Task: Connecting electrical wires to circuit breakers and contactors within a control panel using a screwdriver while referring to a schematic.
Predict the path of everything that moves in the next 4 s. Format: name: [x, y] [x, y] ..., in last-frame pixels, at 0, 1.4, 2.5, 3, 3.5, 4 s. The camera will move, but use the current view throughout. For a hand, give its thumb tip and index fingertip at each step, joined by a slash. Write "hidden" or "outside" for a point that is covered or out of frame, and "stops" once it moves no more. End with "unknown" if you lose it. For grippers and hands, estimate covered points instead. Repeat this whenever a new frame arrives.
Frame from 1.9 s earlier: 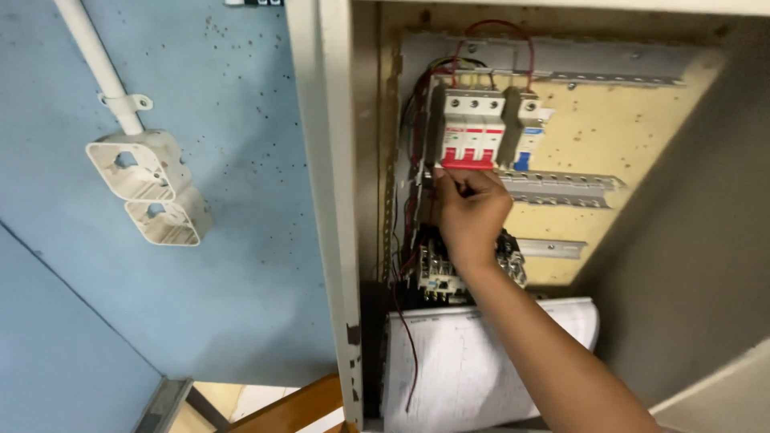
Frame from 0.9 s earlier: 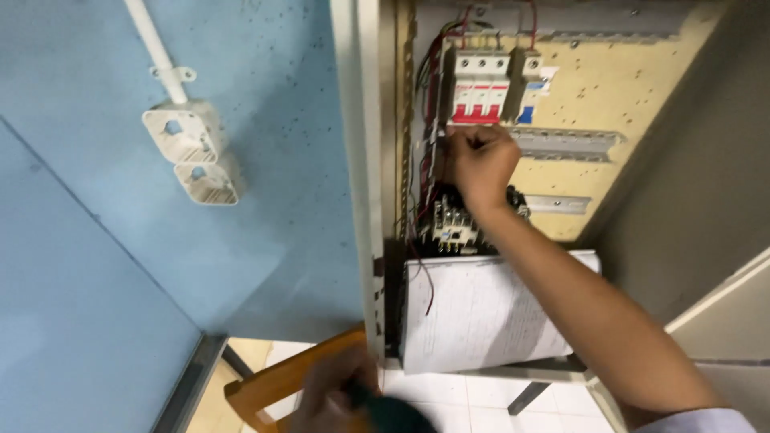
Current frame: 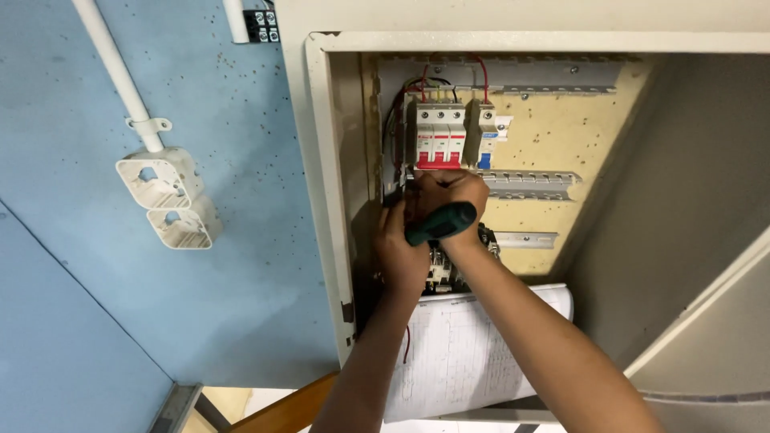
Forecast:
green-handled screwdriver: [431, 226] [511, 285] [489, 270] [494, 294] [490, 324] [496, 342]
loose red wire: [408, 337] [412, 332] [433, 332] [439, 327] [438, 319] [443, 320]
left hand: [415, 219]/[410, 201] [412, 186]/[414, 184] [411, 188]/[414, 177] [411, 189]/[415, 176] [412, 181]/[417, 178] [417, 178]/[420, 178]
right hand: [431, 182]/[423, 184] [528, 346]/[552, 312] [509, 317]/[519, 293] [517, 340]/[527, 317] [508, 369]/[517, 345] [511, 383]/[522, 364]

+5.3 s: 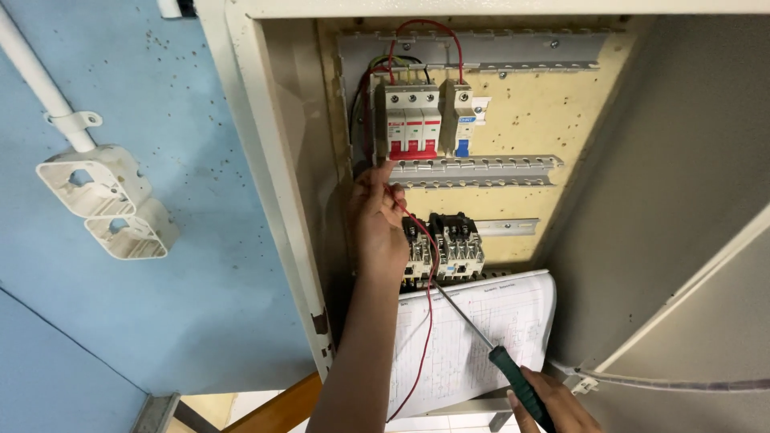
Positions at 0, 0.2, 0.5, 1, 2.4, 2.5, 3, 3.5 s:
green-handled screwdriver: [496, 352] [495, 354] [497, 356] [514, 383] [486, 346] [484, 343] [491, 341] [481, 371]
loose red wire: [430, 295] [436, 296] [437, 297] [429, 330] outside outside [409, 334] [292, 391]
left hand: [376, 176]/[380, 173] [377, 173]/[378, 168] [389, 166]/[392, 164] [398, 232]/[403, 228] [450, 399]/[451, 388] [449, 390]/[449, 390] [399, 247]/[406, 241] [390, 176]/[390, 169]
right hand: [515, 396]/[519, 371] [515, 398]/[517, 372] [513, 398]/[514, 378] [519, 415]/[536, 360] [453, 396]/[458, 391] [451, 391]/[455, 388] [462, 368]/[463, 368] [460, 398]/[465, 405]

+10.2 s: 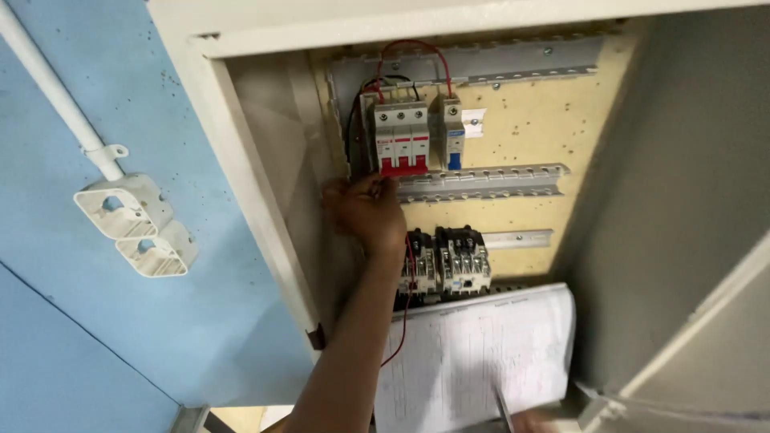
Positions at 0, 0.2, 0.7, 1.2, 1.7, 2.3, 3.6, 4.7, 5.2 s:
green-handled screwdriver: [504, 415] [425, 245] [422, 215] [466, 254] [450, 255] [409, 235] [410, 232] [419, 237] [384, 253]
loose red wire: [408, 295] [409, 312] [417, 318] [409, 296] [405, 300] [404, 324] [306, 402] [302, 407] [302, 409]
left hand: [393, 177]/[385, 190] [393, 175]/[382, 179] [404, 175]/[394, 170] [396, 181]/[393, 175] [393, 180]/[390, 174] [391, 180]/[388, 173] [392, 179]/[393, 178] stops
right hand: [527, 388]/[512, 376] [420, 283]/[423, 272] [410, 257]/[407, 254] [457, 287]/[462, 265] [467, 300]/[476, 255] [440, 283]/[437, 269] [472, 279]/[455, 267] [437, 296]/[459, 260] [429, 298]/[421, 298]

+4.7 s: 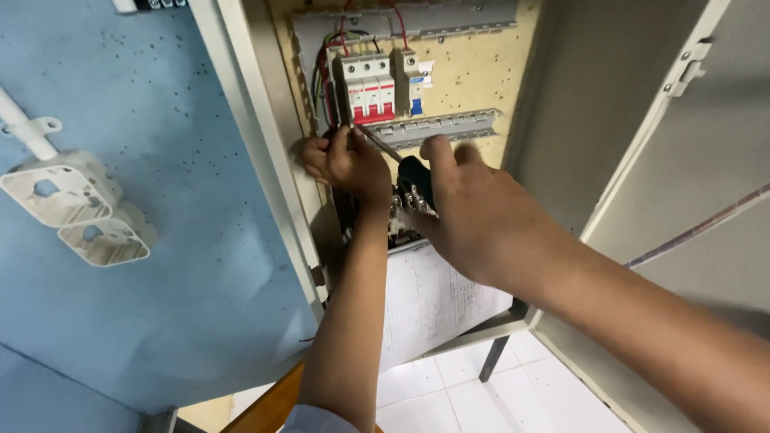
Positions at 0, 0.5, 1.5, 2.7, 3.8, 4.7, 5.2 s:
green-handled screwdriver: [407, 166] [393, 173] [397, 174] [394, 175] [419, 166] [412, 181] [410, 172]
right hand: [426, 209]/[440, 179] [434, 199]/[425, 203] [429, 195]/[428, 190] [407, 211]/[430, 201] [435, 208]/[454, 179] [438, 191]/[439, 203] [441, 190]/[444, 192]

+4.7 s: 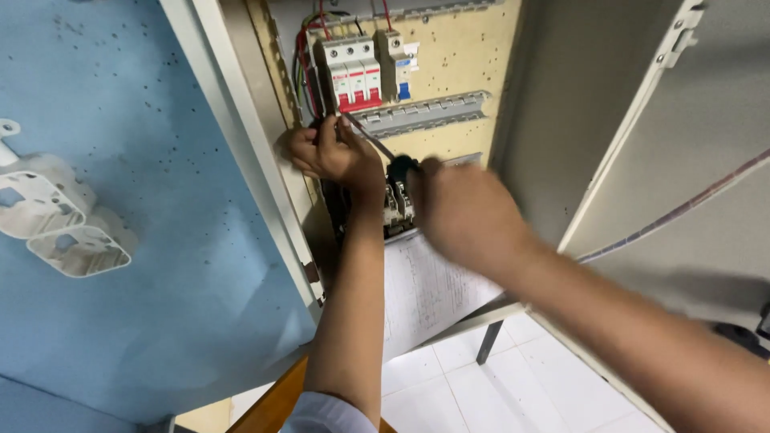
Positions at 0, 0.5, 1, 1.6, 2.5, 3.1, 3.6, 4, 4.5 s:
green-handled screwdriver: [401, 166] [398, 156] [427, 201] [487, 320] [505, 312] [466, 334] [411, 355] [413, 393] [422, 396]
loose red wire: [304, 344] [304, 342] [304, 341] [326, 342] [366, 411] [450, 354] [454, 365] [462, 406] hidden
left hand: [339, 115]/[338, 121] [343, 116]/[338, 120] [339, 132]/[332, 132] [354, 154]/[358, 155] [466, 382]/[466, 394] [437, 342]/[449, 358] [447, 366]/[452, 367] [434, 391]/[436, 397] [410, 379]/[418, 385]
right hand: [428, 175]/[430, 187] [432, 174]/[435, 176] [447, 230]/[451, 208] [497, 346]/[488, 330] [471, 370]/[490, 355] [481, 342]/[452, 354] [444, 385]/[436, 381] [469, 398]/[480, 395] [506, 381]/[497, 380]

